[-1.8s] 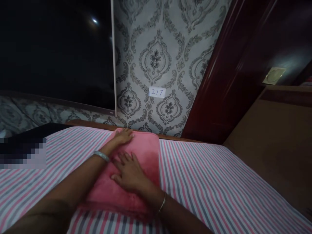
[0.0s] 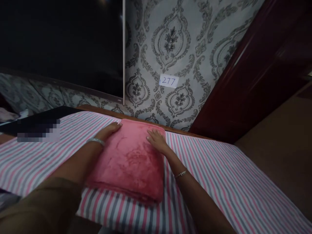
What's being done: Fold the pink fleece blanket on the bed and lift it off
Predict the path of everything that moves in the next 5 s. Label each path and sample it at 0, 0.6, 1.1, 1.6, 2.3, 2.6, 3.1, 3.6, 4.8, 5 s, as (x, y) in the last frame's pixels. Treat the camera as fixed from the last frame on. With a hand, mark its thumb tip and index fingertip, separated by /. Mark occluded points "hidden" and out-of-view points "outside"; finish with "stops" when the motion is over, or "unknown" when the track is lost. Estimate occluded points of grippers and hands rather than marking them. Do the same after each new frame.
left hand: (124, 123)/(120, 122) (132, 179)/(139, 162) (131, 180)/(138, 163) (123, 173)/(129, 158) (116, 168)/(116, 150) (117, 168)/(116, 150) (116, 164)/(115, 150) (147, 198)/(154, 179) (132, 182)/(138, 166) (123, 172)/(125, 155)
right hand: (146, 138)/(146, 131) (130, 145)/(127, 136) (136, 130)/(133, 124) (129, 131)/(127, 125) (120, 127)/(117, 124) (125, 122)/(124, 119) (130, 142)/(127, 134) (142, 144)/(139, 137) (130, 135)/(128, 128) (118, 140)/(115, 133)

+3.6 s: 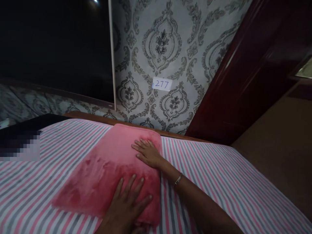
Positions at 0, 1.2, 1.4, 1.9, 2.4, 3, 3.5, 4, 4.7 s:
left hand: (143, 220)/(150, 196) (124, 203)/(130, 183) (113, 190)/(115, 170) (119, 193)/(118, 173) (116, 202)/(115, 175) (100, 191)/(96, 170) (105, 193)/(101, 170) (97, 189)/(95, 170) (99, 180)/(99, 163)
right hand: (136, 154)/(132, 145) (122, 145)/(120, 135) (109, 151)/(105, 143) (118, 138)/(115, 132) (118, 134)/(119, 127) (105, 144)/(103, 142) (115, 133)/(113, 133) (116, 129)/(116, 124) (131, 178)/(129, 163)

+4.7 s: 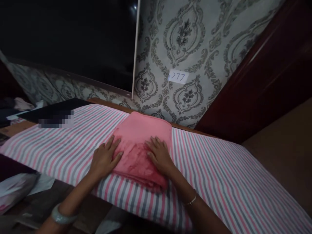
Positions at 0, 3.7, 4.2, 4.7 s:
pink fleece blanket: (141, 146) (154, 147) (152, 141) (153, 146)
right hand: (145, 153)/(144, 143) (192, 146)/(187, 139) (195, 147)/(190, 137) (192, 149)/(191, 137)

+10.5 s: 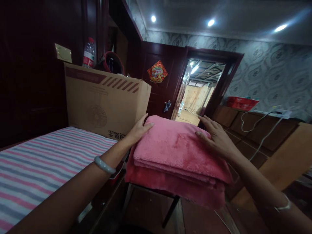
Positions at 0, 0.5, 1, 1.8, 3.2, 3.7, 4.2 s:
pink fleece blanket: (178, 147) (172, 149) hidden hidden hidden hidden hidden
left hand: (153, 123)/(149, 114) (139, 145)/(142, 131) outside unknown
right hand: (195, 132)/(197, 118) (183, 141)/(181, 125) outside outside outside outside outside

